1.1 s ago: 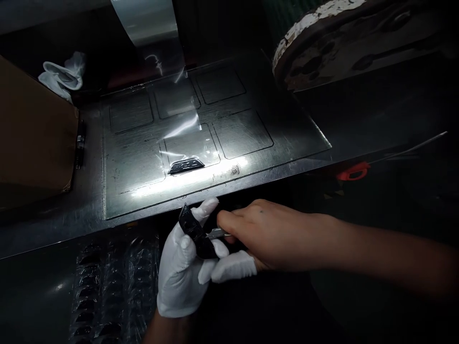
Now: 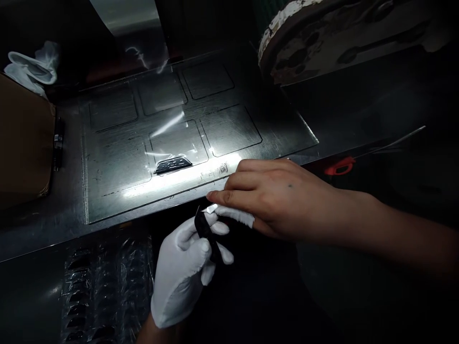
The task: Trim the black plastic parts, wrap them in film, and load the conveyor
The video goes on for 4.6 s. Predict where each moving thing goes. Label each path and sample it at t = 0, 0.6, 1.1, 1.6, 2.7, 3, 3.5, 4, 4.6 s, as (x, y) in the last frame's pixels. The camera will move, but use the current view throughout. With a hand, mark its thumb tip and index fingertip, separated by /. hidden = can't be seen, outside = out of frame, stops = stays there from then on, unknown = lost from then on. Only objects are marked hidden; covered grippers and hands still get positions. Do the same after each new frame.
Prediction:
black trapezoid plastic part: (207, 235) (209, 239) (209, 242) (210, 243) (165, 233) (163, 232) (166, 233) (163, 243) (159, 249)
beige utility knife marked A06: (235, 207) (238, 206) (242, 214) (242, 213) (221, 220) (221, 222) (225, 224) (221, 235) (224, 228)
left hand: (207, 232)/(217, 217) (213, 240)/(220, 222) (207, 240)/(224, 230) (209, 239)/(221, 226) (157, 235)/(165, 217) (158, 233)/(163, 218) (162, 232)/(168, 216) (170, 241)/(162, 226) (176, 248)/(161, 231)
right hand: (231, 208)/(211, 200) (236, 204)/(218, 197) (246, 214)/(218, 206) (240, 213)/(220, 206) (237, 214)/(214, 217) (231, 217)/(214, 221) (232, 219)/(223, 223) (231, 229)/(212, 226) (231, 222)/(216, 221)

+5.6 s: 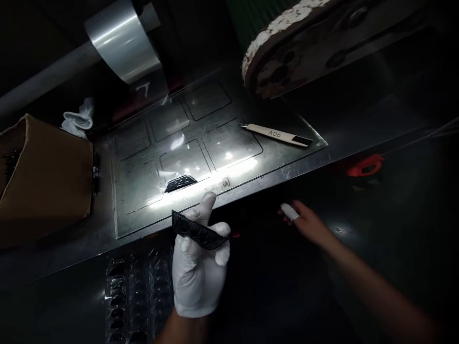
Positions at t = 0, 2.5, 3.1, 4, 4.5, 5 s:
black trapezoid plastic part: (199, 232) (210, 248) (204, 236) (212, 243) (240, 245) (248, 247)
left hand: (188, 236)/(197, 214) (208, 243)/(209, 234) (206, 238)/(207, 227) (219, 251)/(217, 235) (205, 236)/(216, 233) (203, 236)/(205, 222)
right hand: (286, 207)/(283, 201) (354, 173)/(357, 165) (219, 257)/(214, 249) (221, 265)/(218, 262) (238, 251)/(244, 253) (248, 251)/(254, 255)

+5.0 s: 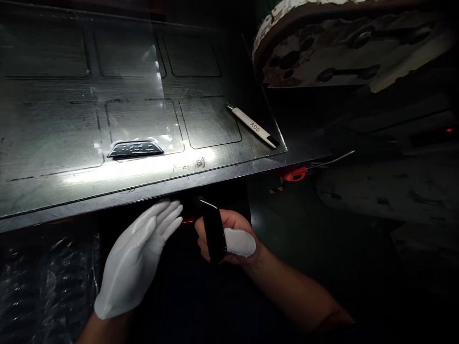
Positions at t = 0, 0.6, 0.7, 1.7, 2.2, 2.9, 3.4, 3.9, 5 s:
black trapezoid plastic part: (214, 231) (216, 221) (217, 214) (129, 134) (135, 129) stops
black trapezoid plastic part: (136, 149) (136, 149) (136, 149) (136, 149) (136, 149) (136, 149) (136, 149) (136, 149) (71, 214)
beige utility knife marked A06: (254, 126) (254, 126) (254, 126) (254, 126) (254, 126) (257, 115) (157, 125) (176, 129) (253, 110)
left hand: (158, 219)/(163, 204) (161, 207)/(169, 202) (163, 218)/(171, 209) (108, 171)/(127, 163) (109, 169)/(127, 164) (73, 130)/(77, 126) (97, 135)/(106, 139) (99, 135)/(108, 134) (79, 204)/(72, 200)
right hand: (216, 235)/(218, 239) (215, 233)/(216, 236) (216, 228)/(217, 222) (150, 109)/(152, 126) (185, 133)/(183, 134) (260, 131)/(250, 118) (180, 126)/(140, 124) (200, 127)/(163, 125) (248, 142)/(242, 122)

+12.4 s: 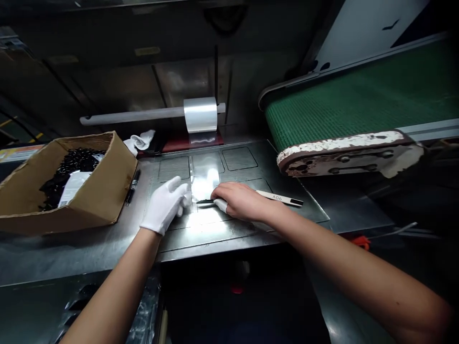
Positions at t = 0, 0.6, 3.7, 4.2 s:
black trapezoid plastic part: (206, 204) (212, 222) stops
black trapezoid plastic part: hidden hidden (251, 212) (207, 278)
left hand: (190, 185)/(186, 179) (202, 198)/(206, 195) (236, 244)/(233, 206) (196, 273)/(211, 251)
right hand: (228, 202)/(213, 200) (256, 197)/(248, 190) (263, 194)/(265, 196) (211, 259)/(218, 264)

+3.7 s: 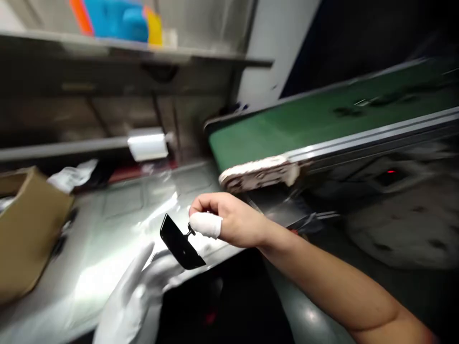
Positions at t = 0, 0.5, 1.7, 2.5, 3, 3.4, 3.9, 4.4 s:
black trapezoid plastic part: (180, 244) (151, 329) (195, 316) (185, 326) (185, 325) (188, 324) (190, 315) (193, 324)
left hand: (172, 280)/(171, 239) (135, 329)/(156, 294) (184, 316)/(200, 282) (175, 324)/(194, 290) (176, 321)/(195, 288) (179, 319)/(198, 288) (167, 318)/(196, 294) (185, 328)/(194, 292)
right hand: (187, 225)/(195, 224) (157, 303)/(167, 305) (204, 294)/(198, 305) (195, 304)/(190, 316) (196, 303)/(190, 315) (197, 301)/(191, 314) (207, 311)/(195, 299) (213, 309)/(201, 283)

